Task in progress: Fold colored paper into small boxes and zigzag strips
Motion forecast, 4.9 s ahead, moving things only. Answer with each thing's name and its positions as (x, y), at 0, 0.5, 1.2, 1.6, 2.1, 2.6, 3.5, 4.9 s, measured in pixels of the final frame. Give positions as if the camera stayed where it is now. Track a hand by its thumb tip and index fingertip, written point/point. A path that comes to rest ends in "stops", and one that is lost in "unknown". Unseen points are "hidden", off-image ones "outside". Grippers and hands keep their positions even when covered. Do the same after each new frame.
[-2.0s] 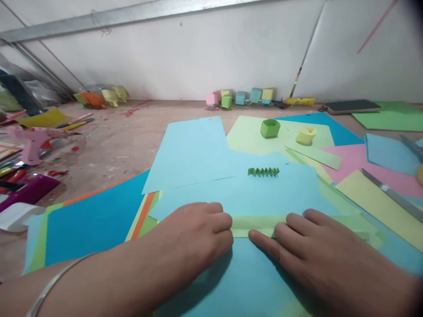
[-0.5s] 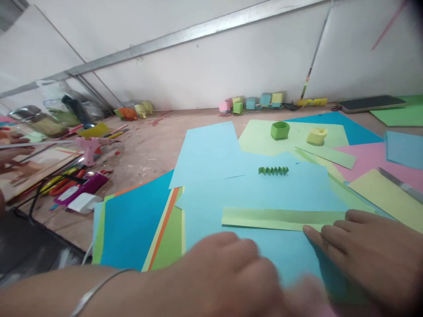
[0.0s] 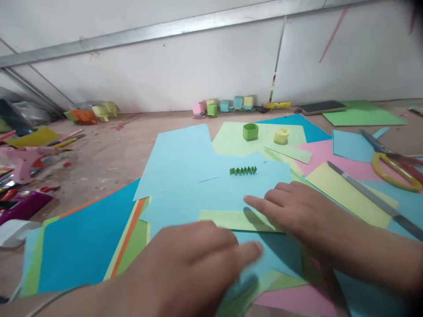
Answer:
long light green paper strip: (254, 221) (254, 223) (227, 222) (252, 216) (251, 217) (254, 217) (254, 217) (250, 217)
left hand: (208, 302)/(221, 283) (236, 239)/(230, 245) (224, 225)/(236, 212) (235, 219)/(229, 221) (238, 226)/(228, 234) (240, 223)/(234, 232) (243, 216)/(233, 226) (244, 222)/(265, 225)
right hand: (277, 214)/(257, 210) (279, 222)/(278, 231) (281, 207)/(262, 213) (270, 216)/(277, 234) (277, 217)/(275, 233) (275, 210)/(280, 227) (277, 216)/(290, 223) (293, 219)/(318, 218)

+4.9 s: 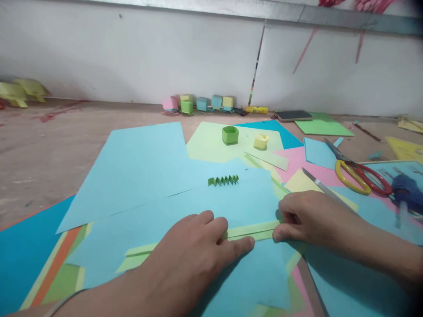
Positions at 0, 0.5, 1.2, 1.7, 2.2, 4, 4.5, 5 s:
long light green paper strip: (231, 234) (233, 233) (233, 234) (231, 234) (211, 241) (204, 242) (213, 240) (212, 239)
left hand: (224, 244)/(249, 244) (226, 243)/(249, 243) (223, 245)/(249, 244) (225, 245)/(250, 239) (194, 249)/(186, 260) (168, 253)/(135, 268) (144, 261)/(98, 271) outside/(199, 257)
right hand: (275, 230)/(299, 229) (281, 263)/(260, 243) (294, 268)/(274, 233) (278, 259)/(254, 248) (263, 261)/(238, 247) (234, 252)/(221, 262) unknown

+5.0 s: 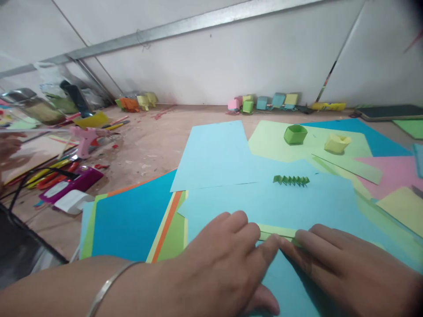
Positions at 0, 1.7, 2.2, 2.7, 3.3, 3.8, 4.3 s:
long light green paper strip: (281, 233) (284, 234) (287, 233) (292, 236) (295, 238) (295, 238) (286, 238)
left hand: outside/(270, 244) (225, 281)/(217, 231) outside/(269, 235) outside/(263, 237) (258, 301)/(236, 221) (218, 220)/(205, 230) (260, 236)/(257, 248)

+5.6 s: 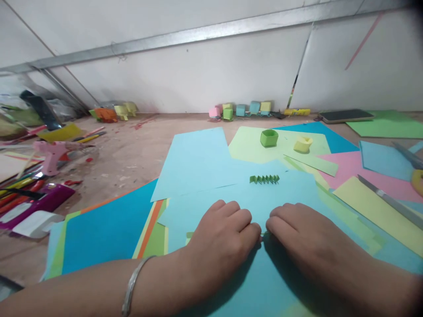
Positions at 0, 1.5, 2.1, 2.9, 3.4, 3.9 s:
long light green paper strip: (263, 234) (266, 193) (262, 202) (255, 199) (250, 229) (254, 245)
left hand: (259, 231)/(247, 242) (196, 164)/(191, 167) (182, 140)/(173, 153) (227, 179)/(229, 179) (252, 213)/(241, 208) (269, 264)/(263, 272)
right hand: (284, 226)/(280, 247) (284, 196)/(288, 208) (280, 203)/(286, 221) (277, 210)/(268, 212) (275, 244)/(250, 241) (267, 258)/(266, 264)

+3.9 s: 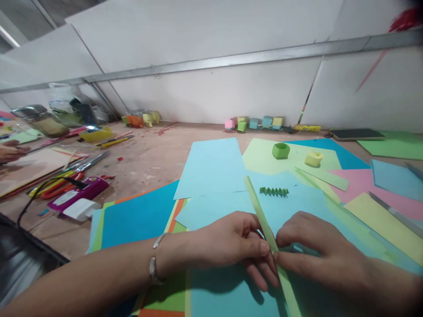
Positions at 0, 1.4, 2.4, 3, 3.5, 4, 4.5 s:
long light green paper strip: (271, 242) (274, 229) (298, 227) (299, 223) (291, 231) (265, 204) (268, 199)
left hand: (288, 252)/(279, 266) (264, 207)/(256, 206) (253, 191)/(245, 201) (247, 187)/(242, 198) (249, 186)/(251, 195) (255, 194)/(254, 196) (257, 210)/(255, 184)
right hand: (283, 256)/(280, 263) (285, 227)/(285, 234) (287, 225)/(287, 219) (287, 221)/(287, 218) (294, 229)/(291, 240) (301, 215)/(293, 220) (302, 212)/(290, 208)

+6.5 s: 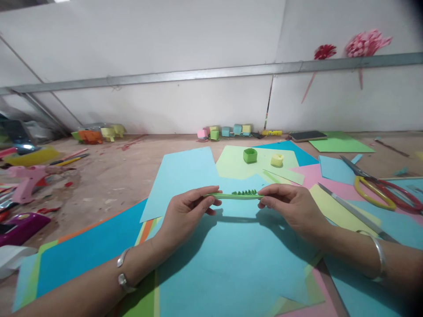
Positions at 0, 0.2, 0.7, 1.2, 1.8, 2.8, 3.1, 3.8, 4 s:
long light green paper strip: (238, 196) (239, 199) (233, 198) (254, 206) (246, 226) (238, 205) stops
left hand: (217, 197)/(219, 190) (218, 199)/(219, 193) (214, 204)/(218, 196) (209, 204)/(216, 207) (214, 199)/(215, 196) (218, 207)/(220, 197) (221, 211)/(220, 195) (219, 209)/(222, 205) (217, 208)/(222, 206)
right hand: (260, 198)/(258, 197) (259, 198)/(258, 198) (259, 193)/(259, 195) (257, 203)/(255, 207) (258, 225)/(254, 235) (265, 212)/(268, 226) stops

